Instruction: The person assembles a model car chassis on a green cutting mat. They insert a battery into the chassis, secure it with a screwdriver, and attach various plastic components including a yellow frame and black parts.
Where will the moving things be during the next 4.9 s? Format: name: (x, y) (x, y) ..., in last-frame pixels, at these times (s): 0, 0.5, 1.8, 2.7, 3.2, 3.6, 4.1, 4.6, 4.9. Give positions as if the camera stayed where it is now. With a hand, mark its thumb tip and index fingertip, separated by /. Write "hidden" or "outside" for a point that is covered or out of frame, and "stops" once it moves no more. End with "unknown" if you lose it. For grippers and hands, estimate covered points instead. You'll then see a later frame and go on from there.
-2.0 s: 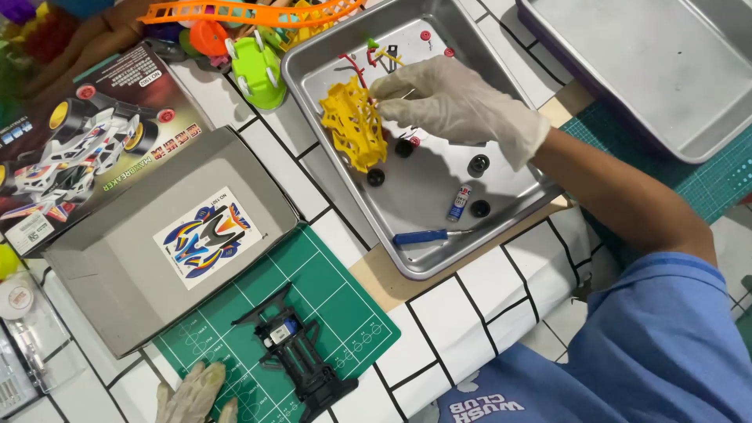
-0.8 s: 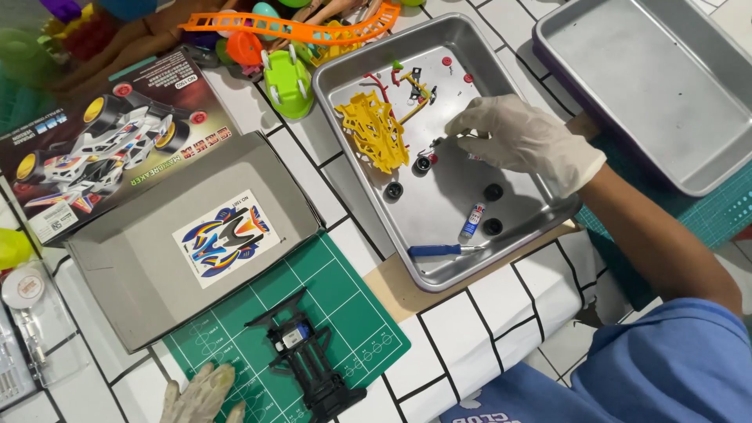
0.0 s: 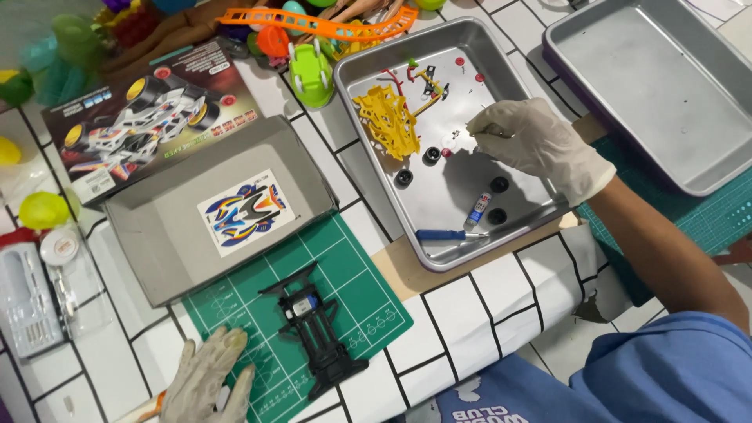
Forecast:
black model car chassis: (314, 329) (314, 329) (304, 340) (300, 341) (301, 341) (302, 338) (310, 331) stops
small metal contact piece: (469, 128) hidden (306, 369) (305, 375) hidden hidden hidden hidden hidden
left hand: (252, 370)/(240, 331) (251, 377)/(232, 355) (303, 395)/(293, 388) (304, 380)/(284, 392) (297, 380)/(282, 375) (306, 378)/(290, 382) (305, 375)/(291, 380) (320, 367)/(303, 374) (315, 368)/(298, 382)
right hand: (480, 138)/(471, 133) (462, 183)/(448, 170) (323, 364)/(317, 352) (323, 372)/(312, 371) (329, 363)/(323, 356) (330, 366)/(319, 371) (372, 371)/(344, 368) (376, 385)/(349, 369) (380, 369)/(352, 358)

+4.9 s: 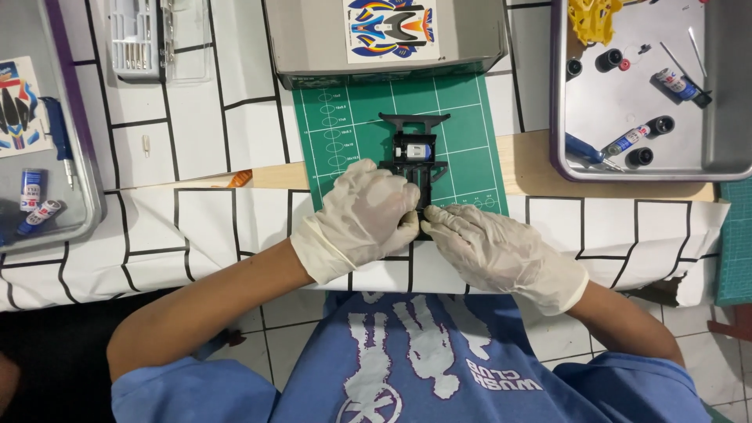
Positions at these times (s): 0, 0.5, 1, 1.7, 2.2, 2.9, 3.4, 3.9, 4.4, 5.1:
black model car chassis: (415, 176) (414, 175) (417, 177) (429, 187) (429, 187) (429, 187) (425, 178) (420, 162) (419, 175) (418, 180)
blue and white AA battery: (674, 83) (674, 83) (674, 83) (674, 83) hidden hidden (500, 158) (462, 166) (431, 186) (428, 187)
left hand: (415, 212)/(396, 216) (411, 214)/(393, 216) (404, 214)/(376, 223) (387, 159)/(390, 131) (382, 137)/(412, 103) (383, 145)/(405, 111) (406, 164)/(408, 137) (398, 148)/(399, 105) (404, 169)/(395, 111) (404, 170)/(389, 110)
right hand: (452, 251)/(432, 228) (456, 257)/(435, 224) (443, 245)/(432, 226) (688, 67)/(677, 46) (667, 60)/(657, 49) (683, 84)/(684, 69) (501, 162)/(503, 127) (456, 164)/(461, 135) (427, 184)/(431, 161) (425, 203)/(427, 159)

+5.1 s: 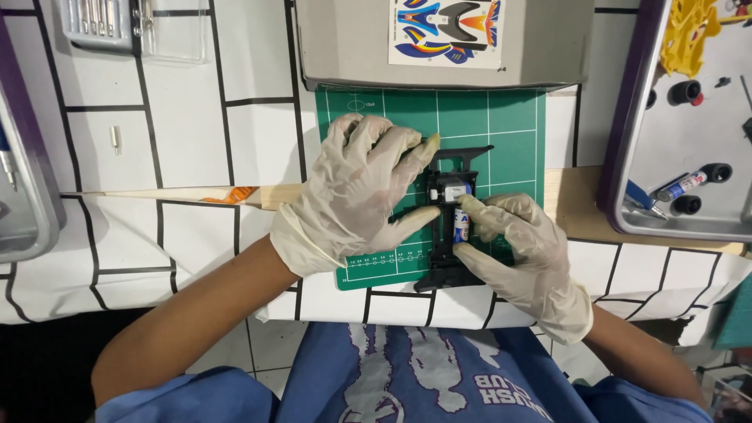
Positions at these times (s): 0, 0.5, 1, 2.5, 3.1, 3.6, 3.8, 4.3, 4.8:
black model car chassis: (451, 219) (451, 216) (451, 218) (450, 219) (448, 219) (448, 219) (449, 218) (449, 210) (461, 202)
blue and white AA battery: (681, 186) (681, 186) (681, 186) (681, 186) (701, 162) (506, 249) (459, 236) (441, 217) (478, 242)
left hand: (439, 209)/(432, 138) (438, 210)/(433, 137) (437, 208)/(431, 137) (472, 263)/(494, 219) (422, 277)/(439, 240) (429, 192)/(453, 128) (429, 189)/(445, 131) (422, 188)/(426, 136) (447, 190)/(458, 145)
right hand: (455, 243)/(468, 200) (451, 246)/(469, 200) (454, 240)/(462, 204) outside (732, 172)/(724, 153) (521, 257)/(535, 248) (469, 255)/(469, 246) (455, 254)/(437, 237) (529, 242)/(525, 226)

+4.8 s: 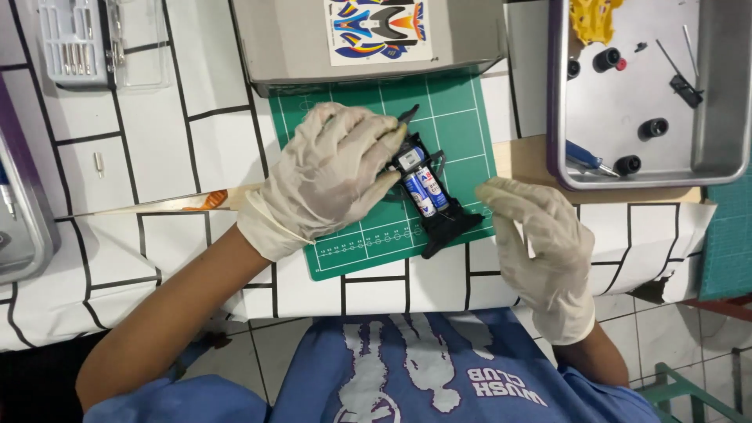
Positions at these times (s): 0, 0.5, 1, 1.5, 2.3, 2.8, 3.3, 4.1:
black model car chassis: (422, 186) (417, 198) (416, 214) (421, 216) (420, 215) (424, 212) stops
left hand: (400, 172)/(402, 129) (427, 207)/(431, 168) (431, 227)/(427, 184) (431, 224)/(431, 200) (432, 224)/(426, 198) (431, 223)/(428, 196) (429, 214)/(423, 196) (426, 213)/(421, 191)
right hand: (487, 213)/(479, 197) (457, 220)/(453, 210) (487, 206)/(471, 190) (455, 204)/(444, 189) (463, 212)/(450, 179) (456, 206)/(453, 186) (445, 201)/(437, 187) (446, 194)/(444, 176)

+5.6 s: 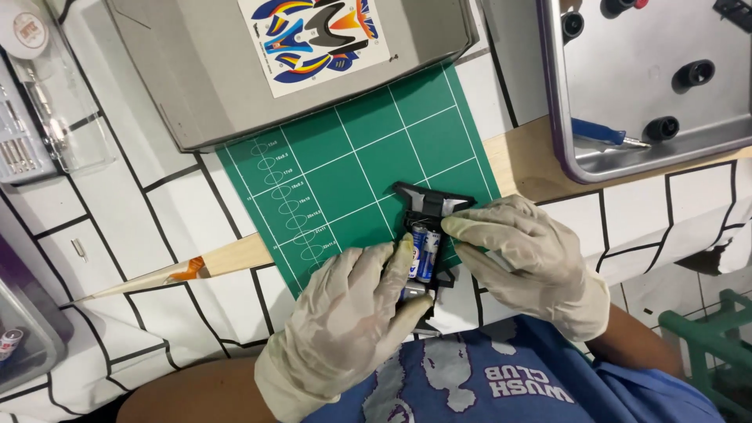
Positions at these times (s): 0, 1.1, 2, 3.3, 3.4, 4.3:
black model car chassis: (423, 256) (424, 255) (426, 259) (431, 265) (430, 260) (428, 237)
blue-handled screwdriver: hidden hidden hidden (554, 230) (535, 239) (521, 222)
left hand: (432, 297)/(406, 237) (426, 276)/(410, 223) (423, 282)/(414, 228) (436, 308)/(424, 229) (439, 304)/(426, 224) (449, 306)/(439, 243)
right hand: (451, 240)/(457, 231) (447, 231)/(444, 218) (448, 224)/(468, 214) (544, 247)/(538, 221) (525, 248)/(527, 224) (499, 227)/(496, 206)

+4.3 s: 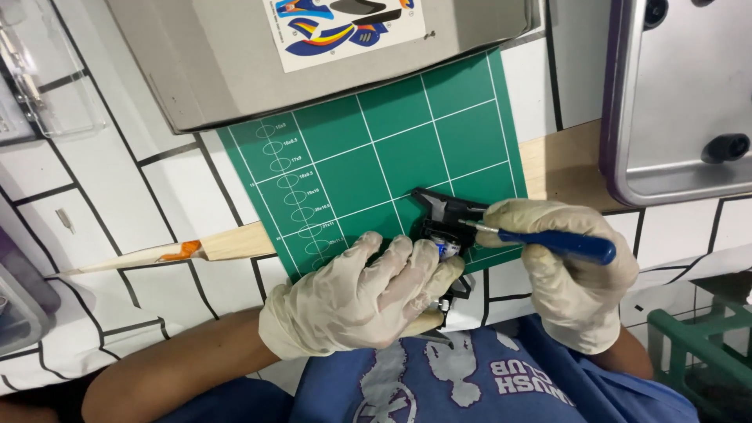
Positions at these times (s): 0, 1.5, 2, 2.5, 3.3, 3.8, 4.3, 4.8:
black model car chassis: (443, 249) (442, 222) stops
blue-handled screwdriver: (549, 242) (531, 199) (529, 203) (525, 202) (521, 197) stops
left hand: (457, 328)/(455, 258) (445, 276)/(450, 232) (435, 274)/(428, 218) (449, 281)/(436, 224) (451, 279)/(428, 215) stops
right hand: (527, 252)/(527, 227) (503, 206)/(516, 196) (503, 208)/(503, 189) (494, 208)/(523, 227) (489, 205)/(516, 227) (490, 205)/(526, 224) (489, 203)/(522, 225) (488, 203)/(517, 225)

